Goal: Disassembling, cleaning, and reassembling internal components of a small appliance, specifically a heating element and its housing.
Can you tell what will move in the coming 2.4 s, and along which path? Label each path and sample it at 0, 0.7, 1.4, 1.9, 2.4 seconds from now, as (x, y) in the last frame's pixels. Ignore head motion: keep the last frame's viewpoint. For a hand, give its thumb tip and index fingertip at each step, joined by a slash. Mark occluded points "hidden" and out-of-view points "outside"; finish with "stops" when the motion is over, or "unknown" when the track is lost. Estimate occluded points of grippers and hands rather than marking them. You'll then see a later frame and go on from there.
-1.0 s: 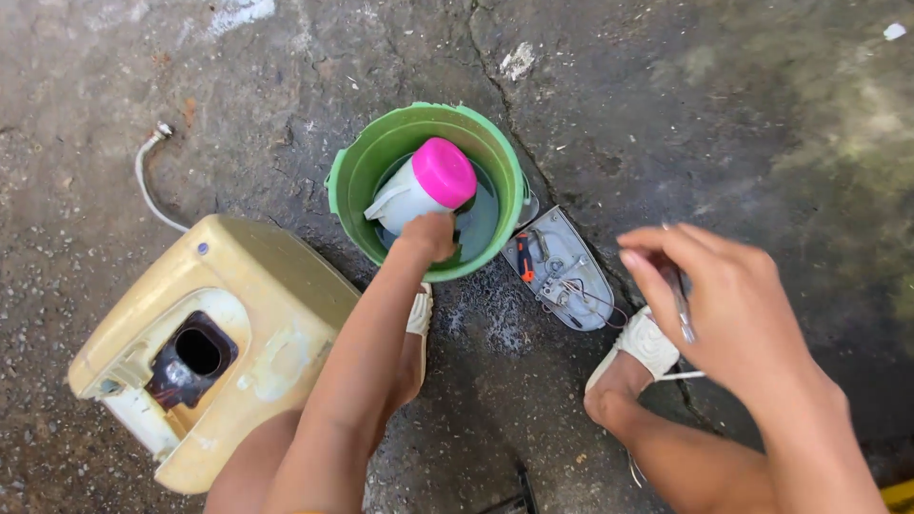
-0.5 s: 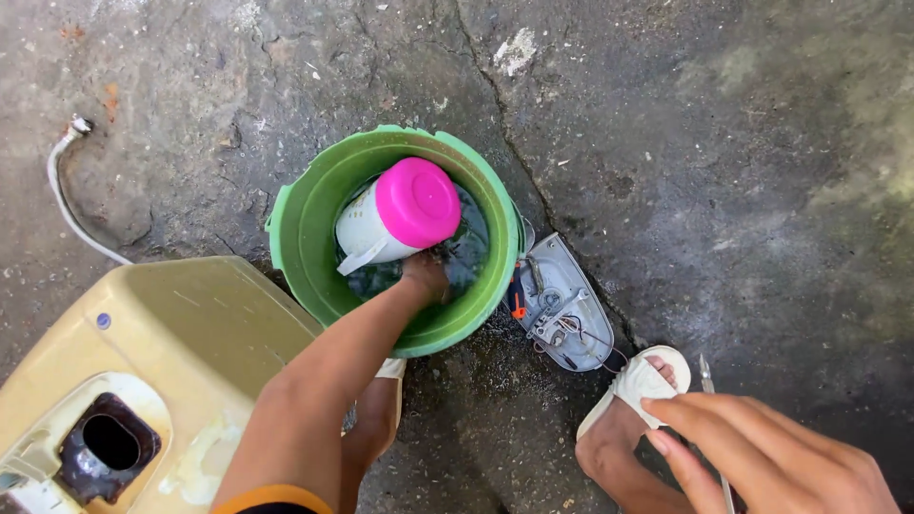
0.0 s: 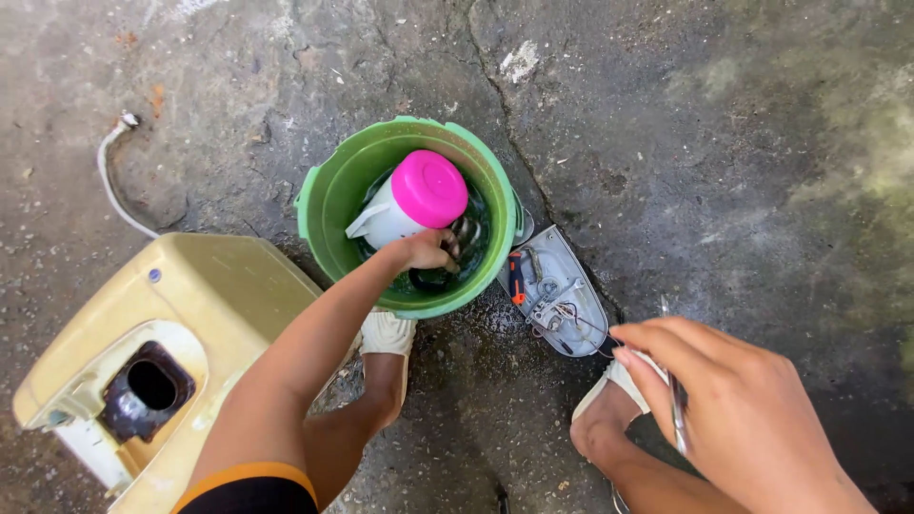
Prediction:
rusty coiled heating element with silver flange: (460, 240) (454, 168) (539, 211) (514, 223) (449, 199)
slim metal hand tool: (674, 388) hidden hidden (557, 229) hidden
left hand: (452, 269)/(451, 259) (426, 149)/(441, 138) (427, 248)/(448, 209) (484, 186)/(514, 164) (335, 165)/(378, 164)
right hand: (637, 368)/(627, 339) (610, 224)/(595, 215) (571, 174)/(537, 177) (510, 226)/(504, 199) (558, 183)/(549, 157)

